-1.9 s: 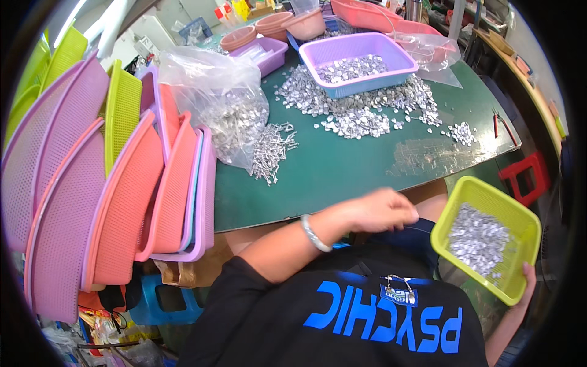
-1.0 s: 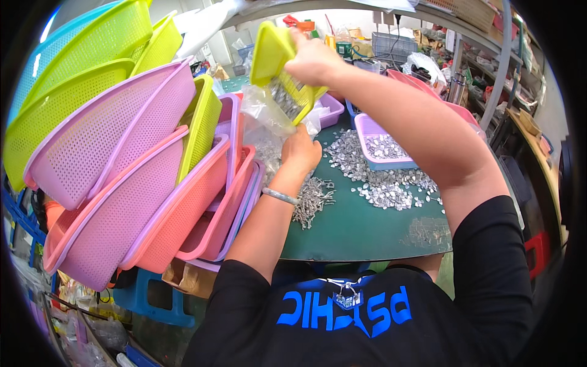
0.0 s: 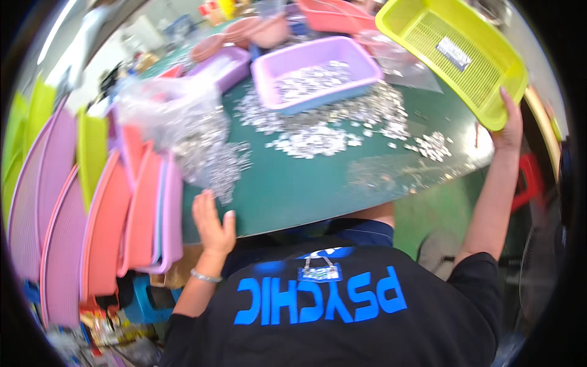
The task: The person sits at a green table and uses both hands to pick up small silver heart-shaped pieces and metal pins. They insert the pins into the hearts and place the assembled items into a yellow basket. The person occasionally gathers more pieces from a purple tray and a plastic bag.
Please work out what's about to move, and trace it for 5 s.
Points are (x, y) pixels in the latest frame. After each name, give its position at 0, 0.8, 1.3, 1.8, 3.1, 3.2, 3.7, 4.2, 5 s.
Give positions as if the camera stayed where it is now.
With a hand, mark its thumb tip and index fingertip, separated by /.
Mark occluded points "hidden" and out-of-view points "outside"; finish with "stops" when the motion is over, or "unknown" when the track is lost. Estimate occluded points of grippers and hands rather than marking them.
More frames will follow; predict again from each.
yellow-green plastic basket: (452, 53) (470, 115) stops
nested purple and blue baskets: (315, 75) (315, 75) (310, 76) (298, 48) (305, 92) (305, 92) (305, 92) (305, 92) hidden
left hand: (229, 213)/(210, 192) (219, 202)/(198, 180) (261, 98)/(267, 101) (238, 61)/(250, 66) (310, 174)/(317, 151) (307, 182)/(315, 160) (283, 191)/(287, 164) (273, 203)/(281, 182) (278, 209)/(280, 203)
right hand: (501, 88)/(496, 76) (448, 117)/(443, 108) (357, 84)/(355, 78) (327, 116)/(328, 104) (332, 161)/(322, 141) (328, 166)/(317, 148) (322, 152)/(312, 136) (324, 170)/(313, 164) (308, 199)/(300, 185)

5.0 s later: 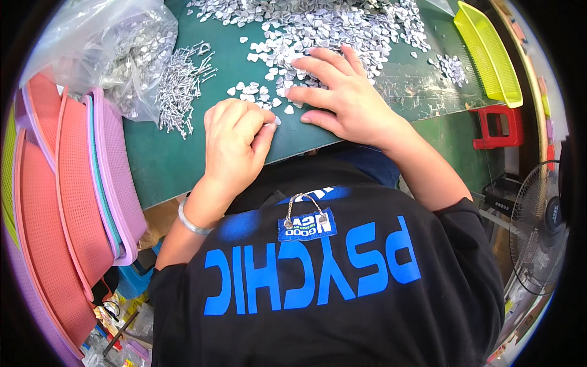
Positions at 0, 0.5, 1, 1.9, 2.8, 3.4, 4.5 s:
left hand: (268, 128)/(271, 120) (245, 138)/(246, 121) (253, 140)/(248, 127) (257, 137)/(256, 132) (250, 131)/(248, 120) (242, 126)/(242, 125) (234, 131)/(241, 123)
right hand: (310, 111)/(299, 92) (303, 117)/(299, 108) (289, 121)/(290, 116) (273, 124)/(274, 117) (283, 128)/(283, 121) (275, 120)/(278, 117) (267, 120)/(265, 116)

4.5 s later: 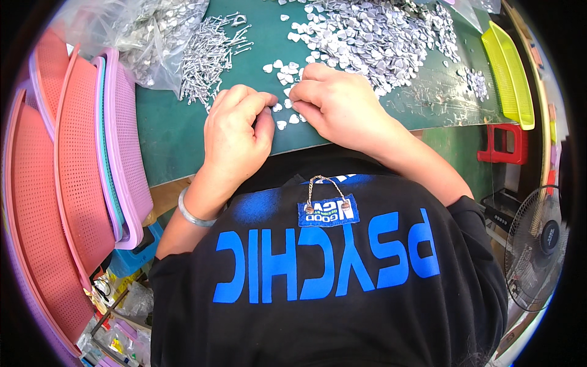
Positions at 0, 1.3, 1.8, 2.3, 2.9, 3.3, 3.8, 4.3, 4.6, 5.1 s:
left hand: (263, 111)/(272, 103) (283, 98)/(287, 101) (285, 101)/(293, 100) (279, 94)/(284, 97) (283, 94)/(276, 88) (272, 97)/(272, 91) (272, 99)/(274, 95) (274, 111)/(284, 103) (281, 91)/(287, 83) (220, 67)/(224, 55)
right hand: (300, 104)/(298, 99) (298, 102)/(298, 90) (303, 104)/(300, 93) (318, 86)/(316, 81) (307, 85)/(303, 78) (300, 89)/(297, 84) (309, 91)/(306, 89) (326, 92)/(326, 89) (312, 90)/(316, 87) (332, 75)/(327, 71)

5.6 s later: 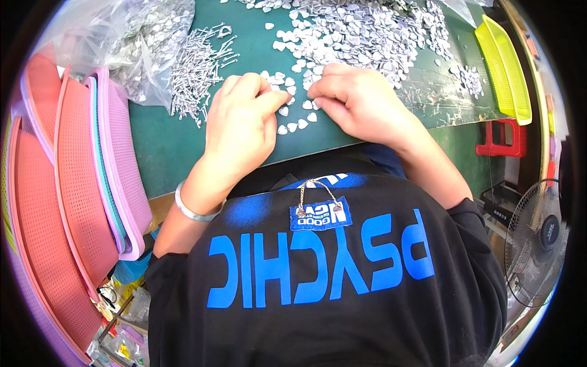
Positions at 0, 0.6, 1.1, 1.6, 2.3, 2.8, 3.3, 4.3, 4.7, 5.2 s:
left hand: (266, 108)/(283, 97) (251, 110)/(271, 95) (269, 101)/(284, 93) (286, 100)/(287, 94) (281, 94)/(283, 88) (298, 111)/(300, 97) (285, 96)/(289, 88) (273, 91)/(284, 79) (271, 95)/(291, 83) (277, 103)/(295, 91)
right hand: (319, 103)/(317, 99) (310, 101)/(310, 95) (332, 116)/(326, 110) (333, 106)/(327, 99) (325, 106)/(316, 95) (324, 111)/(315, 103) (314, 84)/(312, 80) (305, 68)/(309, 66) (317, 74)/(310, 69) (330, 90)/(328, 85)

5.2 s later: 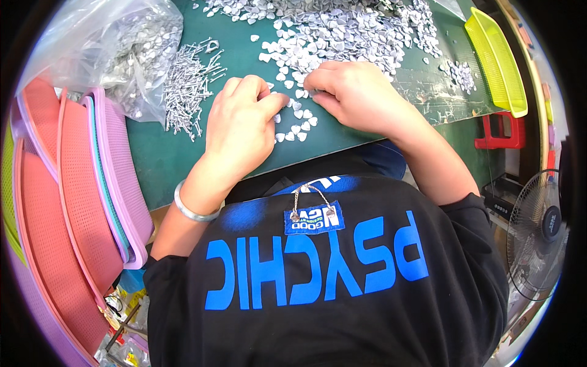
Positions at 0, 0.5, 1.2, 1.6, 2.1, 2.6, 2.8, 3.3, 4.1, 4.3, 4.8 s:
left hand: (266, 114)/(283, 100) (266, 112)/(289, 96) (271, 112)/(294, 100) (291, 109)/(310, 98) (301, 97)/(300, 94) (295, 106)/(306, 99) (291, 114)/(301, 109) (289, 89)/(292, 80) (278, 78)/(277, 74) (275, 76)/(273, 74) (268, 76)/(266, 78)
right hand: (317, 98)/(315, 92) (313, 103)/(314, 93) (314, 88)/(308, 84) (360, 55)/(353, 58) (335, 107)/(329, 104) (334, 102)/(324, 97) (330, 104)/(324, 101) (323, 111)/(327, 107) (321, 71)/(316, 69) (334, 53)/(323, 52) (303, 83)/(306, 82)

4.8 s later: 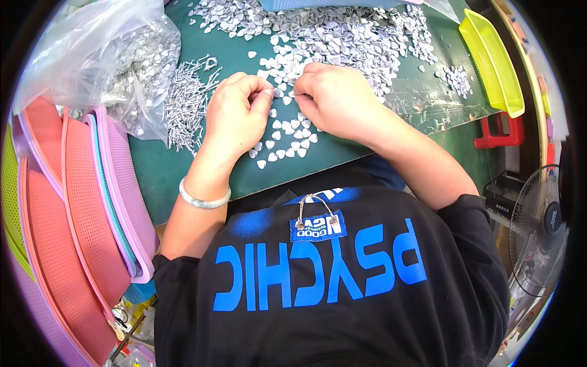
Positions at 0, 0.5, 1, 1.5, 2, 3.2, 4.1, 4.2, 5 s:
left hand: (266, 92)/(265, 93) (268, 92)/(267, 93) (279, 119)/(282, 115) (272, 112)/(280, 109) (275, 118)/(281, 115) (237, 107)/(243, 99) (254, 118)/(252, 111) (253, 118)/(252, 112) (247, 117)/(247, 115)
right hand: (301, 99)/(304, 97) (303, 101)/(303, 95) (310, 104)/(304, 97) (312, 71)/(303, 66) (301, 91)/(296, 89) (293, 58)/(285, 54) (288, 101)/(287, 96) (288, 102)/(287, 96) (266, 84)/(267, 87)

